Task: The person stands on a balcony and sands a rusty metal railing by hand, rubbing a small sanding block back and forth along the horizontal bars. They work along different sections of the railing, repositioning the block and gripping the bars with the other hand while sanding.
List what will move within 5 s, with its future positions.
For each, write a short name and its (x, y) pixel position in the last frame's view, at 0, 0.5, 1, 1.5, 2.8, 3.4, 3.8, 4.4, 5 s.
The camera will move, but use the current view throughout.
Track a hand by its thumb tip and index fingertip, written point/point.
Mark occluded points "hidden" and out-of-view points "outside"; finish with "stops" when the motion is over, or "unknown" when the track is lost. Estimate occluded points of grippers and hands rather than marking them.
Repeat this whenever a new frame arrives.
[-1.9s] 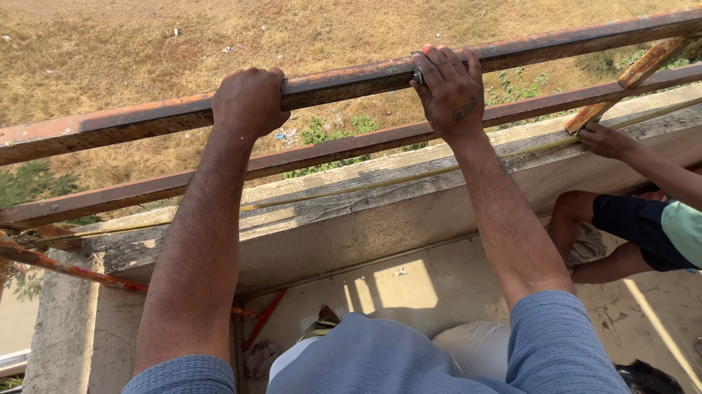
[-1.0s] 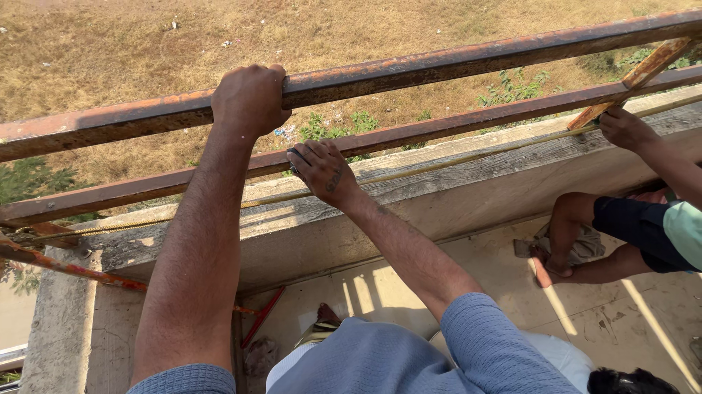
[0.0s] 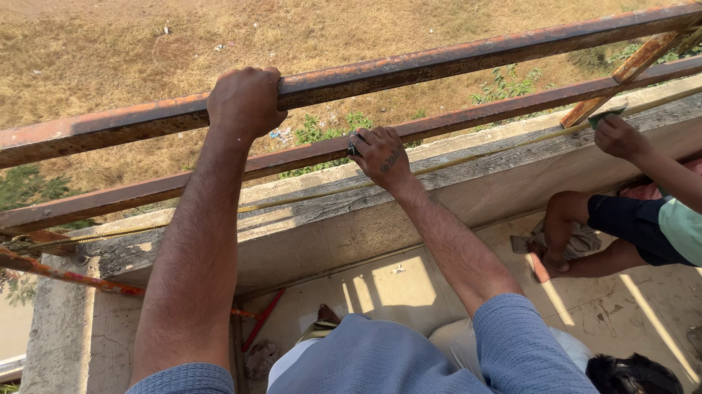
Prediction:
dark folded sandpaper: (353, 147) (304, 157) (306, 158) (307, 155) (308, 158) (272, 167) (287, 162) (361, 148) (335, 150)
right hand: (347, 159)/(351, 134) (298, 175)/(302, 144) (316, 160)/(301, 143) (320, 151)/(302, 143) (313, 166)/(304, 151) (282, 171)/(274, 163) (294, 167)/(286, 157) (366, 161)/(359, 145) (341, 162)/(336, 146)

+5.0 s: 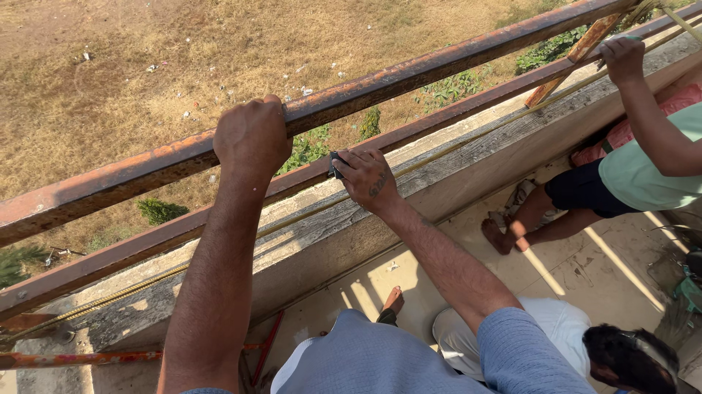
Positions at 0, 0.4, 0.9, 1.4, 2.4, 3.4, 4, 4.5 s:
dark folded sandpaper: (335, 165) (306, 176) (326, 168) (327, 167) (295, 186) (282, 186) (293, 182) hidden
left hand: (280, 139)/(266, 125) (280, 137)/(266, 124) (280, 140)/(264, 124) (280, 140)/(264, 124) (281, 138)/(268, 126) (273, 119)/(271, 106) (277, 109)/(275, 98) (283, 103)/(281, 94)
right hand: (342, 176)/(336, 161) (315, 186)/(307, 170) (338, 178)/(328, 164) (338, 178)/(330, 163) (304, 198)/(295, 181) (286, 192)/(276, 179) (297, 188)/(286, 176) (281, 193)/(278, 187)

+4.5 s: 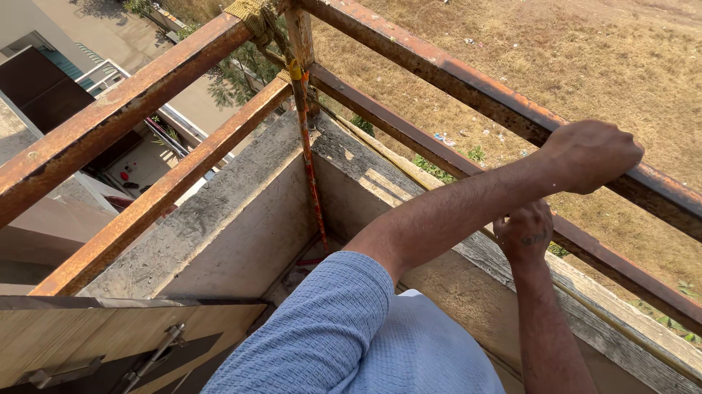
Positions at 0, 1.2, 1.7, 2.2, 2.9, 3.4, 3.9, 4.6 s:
dark folded sandpaper: hidden (506, 211) (546, 231) (566, 240) (567, 247) (570, 243) (558, 238) (452, 168)
left hand: (612, 166)/(621, 159) (584, 171)/(594, 162) (578, 177)/(589, 160) (541, 246)/(570, 228) (543, 251)/(573, 239) (553, 254)/(571, 238) (539, 232)/(561, 231) (447, 167)/(457, 161)
right hand: (500, 211)/(505, 205) (503, 218)/(513, 206) (537, 242)/(547, 228) (554, 245)/(575, 235) (556, 254)/(577, 239) (563, 250)/(574, 238) (550, 254)/(556, 244) (457, 176)/(454, 173)

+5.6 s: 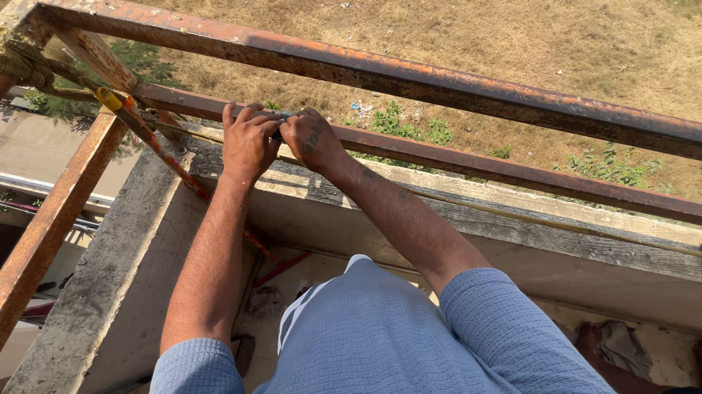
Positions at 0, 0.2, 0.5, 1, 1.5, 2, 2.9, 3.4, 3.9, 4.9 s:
dark folded sandpaper: (281, 123) (292, 126) (309, 132) (318, 134) (318, 134) (368, 145) (386, 150) stops
left hand: (281, 129)/(282, 120) (292, 132)/(295, 121) (309, 139)/(312, 125) (316, 138)/(318, 127) (315, 143)/(316, 129) (363, 155)/(367, 141) (377, 158)/(383, 145) stops
right hand: (285, 131)/(290, 136) (299, 134)/(302, 138) (317, 141)/(316, 139) (324, 147)/(323, 140) (324, 148)/(323, 139) (371, 163)/(371, 149) (472, 232)/(450, 220) (584, 376)/outside (570, 385)/outside (386, 170)/(393, 147)

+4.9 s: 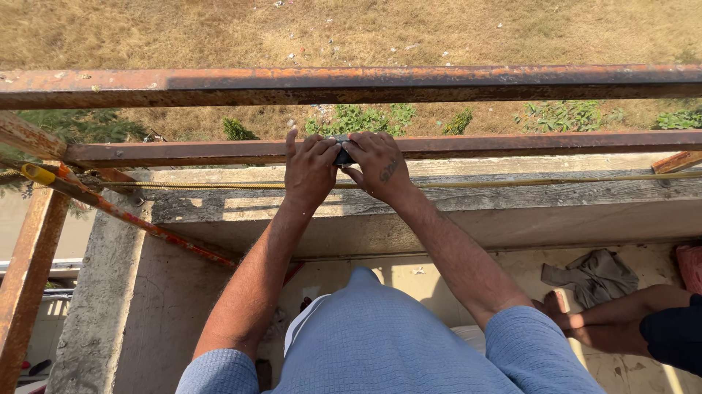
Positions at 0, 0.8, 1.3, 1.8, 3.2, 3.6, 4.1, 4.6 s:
dark folded sandpaper: (342, 150) (366, 149) (405, 149) (406, 152) (365, 158) (368, 157) stops
left hand: (336, 159)/(339, 147) (360, 157)/(362, 147) (395, 154)/(395, 153) (401, 157)/(399, 151) (360, 166)/(360, 156) (359, 166)/(361, 156) (356, 157)/(360, 157) (360, 158)/(361, 155)
right hand: (348, 170)/(349, 146) (371, 157)/(369, 145) (409, 159)/(408, 145) (408, 159)/(409, 146) (374, 162)/(371, 154) stops

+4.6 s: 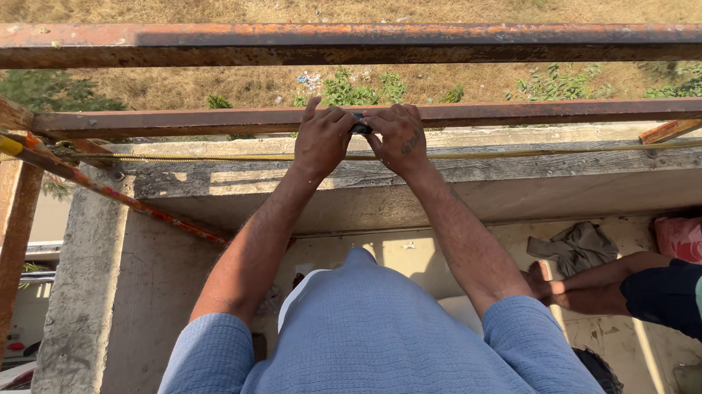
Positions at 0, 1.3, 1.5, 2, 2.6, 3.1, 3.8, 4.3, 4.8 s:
dark folded sandpaper: (360, 124) (338, 140) (350, 146) (386, 111) (350, 127) (323, 138) (320, 134) (334, 125) (319, 118)
left hand: (350, 128)/(352, 124) (332, 148)/(336, 138) (339, 153)/(345, 143) (338, 162)/(338, 146) (315, 191)/(314, 181) (314, 198)/(313, 187) (320, 154)/(307, 137) (318, 151)/(316, 148) (288, 128)/(287, 125)
right hand: (365, 133)/(363, 120) (358, 153)/(364, 123) (346, 167)/(354, 134) (390, 125)/(394, 114) (360, 135)/(361, 124) (336, 143)/(336, 129) (330, 137)/(332, 124) (349, 114)/(352, 107) (354, 123)/(350, 115)

